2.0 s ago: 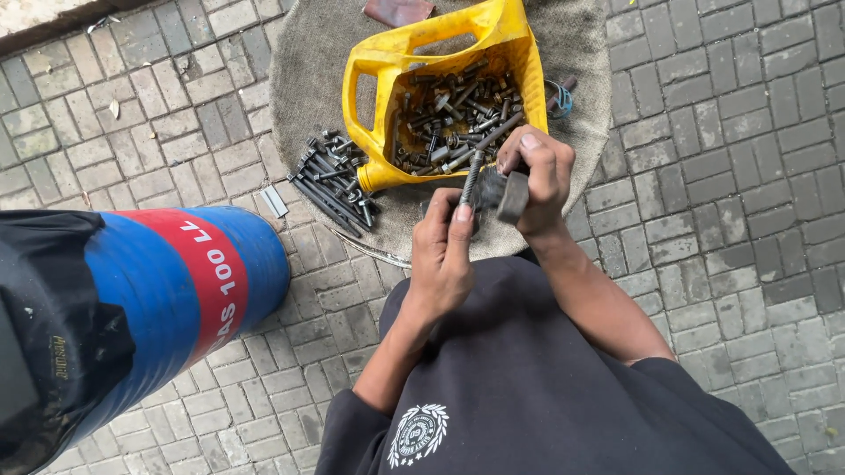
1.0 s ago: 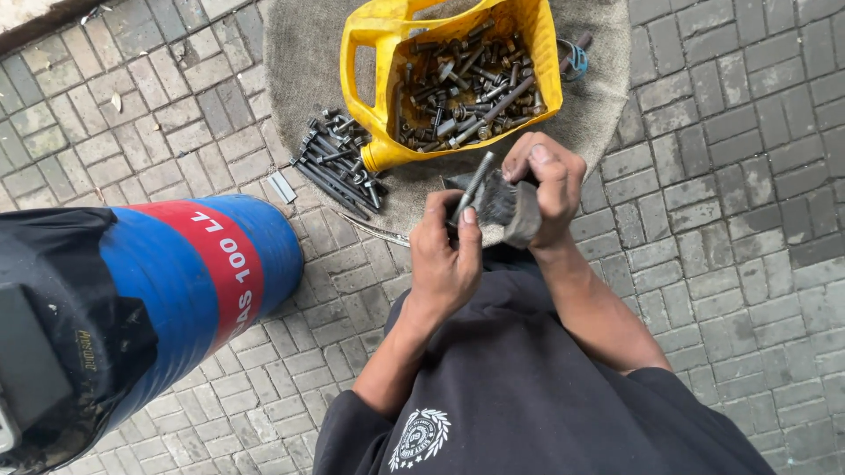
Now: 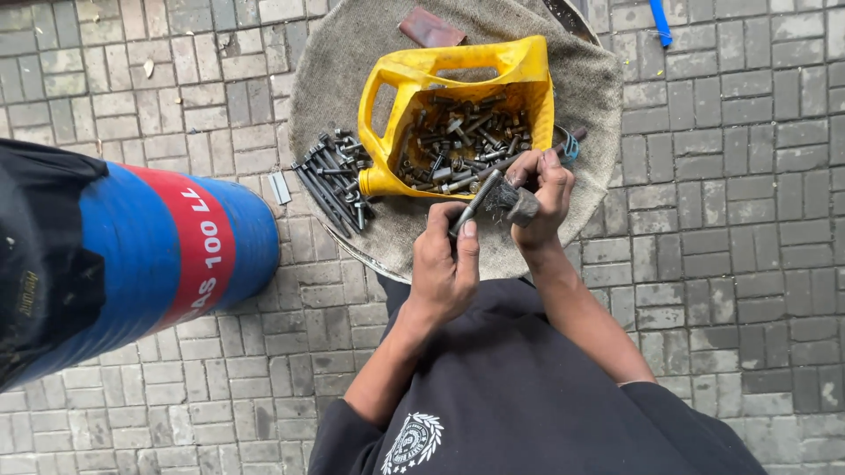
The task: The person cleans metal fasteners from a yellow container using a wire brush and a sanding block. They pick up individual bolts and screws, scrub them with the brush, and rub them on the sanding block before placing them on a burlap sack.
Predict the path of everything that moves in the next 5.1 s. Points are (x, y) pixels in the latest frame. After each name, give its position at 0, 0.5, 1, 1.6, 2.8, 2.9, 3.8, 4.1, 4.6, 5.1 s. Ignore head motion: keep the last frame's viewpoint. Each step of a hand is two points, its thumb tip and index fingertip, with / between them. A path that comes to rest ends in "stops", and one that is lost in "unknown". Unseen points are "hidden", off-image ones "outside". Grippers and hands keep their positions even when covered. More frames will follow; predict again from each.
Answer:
wire brush: (516, 202) (521, 210) (512, 198) (528, 223) (520, 225) (517, 211) (519, 195) (524, 203) (531, 184) (526, 201)
left hand: (466, 223)/(471, 210) (463, 215)/(477, 207) (459, 212)/(480, 210) (474, 218)/(488, 214) (471, 218)/(488, 234) (466, 218)/(483, 240) (463, 217)/(474, 230) (476, 223)/(482, 221) (469, 229)/(473, 225) (464, 214)/(476, 221)
right hand: (551, 152)/(519, 187) (559, 158)/(529, 164) (542, 153)/(518, 187) (559, 168)/(531, 195) (548, 173)/(524, 199) (549, 167)/(526, 192) (546, 152)/(526, 183) (557, 158)/(526, 187) (557, 150)/(534, 174) (547, 153)/(524, 181)

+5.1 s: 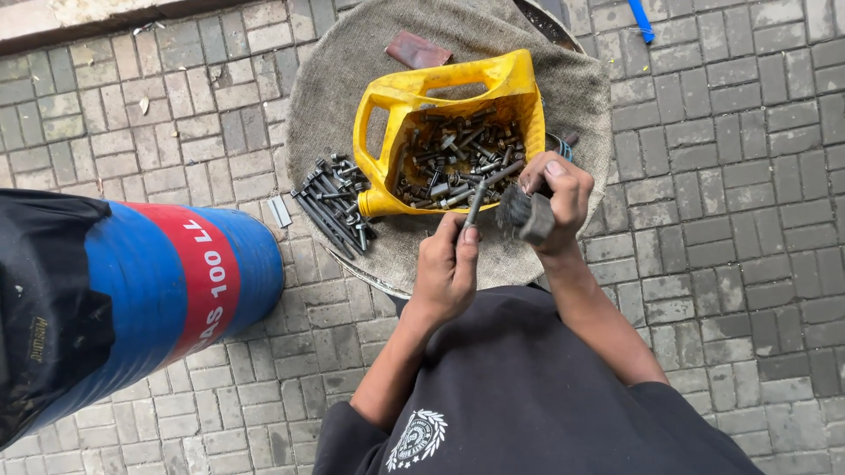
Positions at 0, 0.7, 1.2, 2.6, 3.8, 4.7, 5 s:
wire brush: (528, 214) (533, 211) (521, 228) (523, 207) (477, 221) (509, 209) (512, 218)
long steel bolt: (470, 218) (477, 218) (483, 220) (474, 207) (454, 227) (469, 230) (466, 220)
left hand: (468, 232)/(480, 238) (477, 234)/(483, 231) (483, 237)/(489, 234) (469, 225)/(483, 235) (450, 234)/(469, 248) (462, 237)/(474, 263) (459, 226)/(472, 255)
right hand: (545, 166)/(524, 194) (554, 164)/(531, 198) (550, 174)/(523, 203) (531, 169)/(523, 179) (496, 172)/(482, 203) (530, 157)/(508, 192) (538, 161)/(513, 197)

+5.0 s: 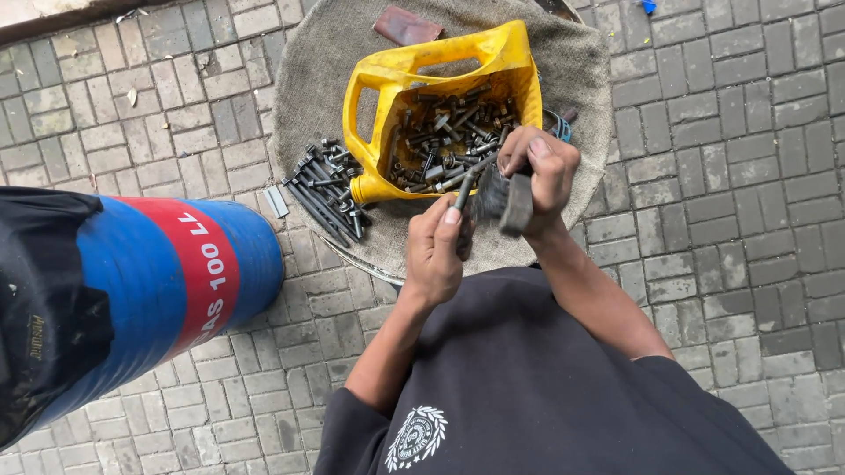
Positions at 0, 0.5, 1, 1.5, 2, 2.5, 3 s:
wire brush: (508, 199) (538, 202) (561, 244) (523, 202) (546, 195) (556, 188) (549, 193)
long steel bolt: (459, 203) (476, 214) (480, 230) (457, 236) (473, 208) (462, 196) (454, 214)
left hand: (453, 210)/(467, 240) (466, 221)/(472, 249) (476, 234)/(473, 256) (455, 243)/(450, 259) (468, 219)/(475, 207) (468, 202)/(465, 186) (479, 208)/(474, 202)
right hand: (534, 138)/(509, 178) (565, 140)/(534, 176) (579, 174)/(536, 206) (529, 143)/(524, 182) (545, 130)/(539, 175) (555, 133)/(548, 174) (548, 135)/(540, 177)

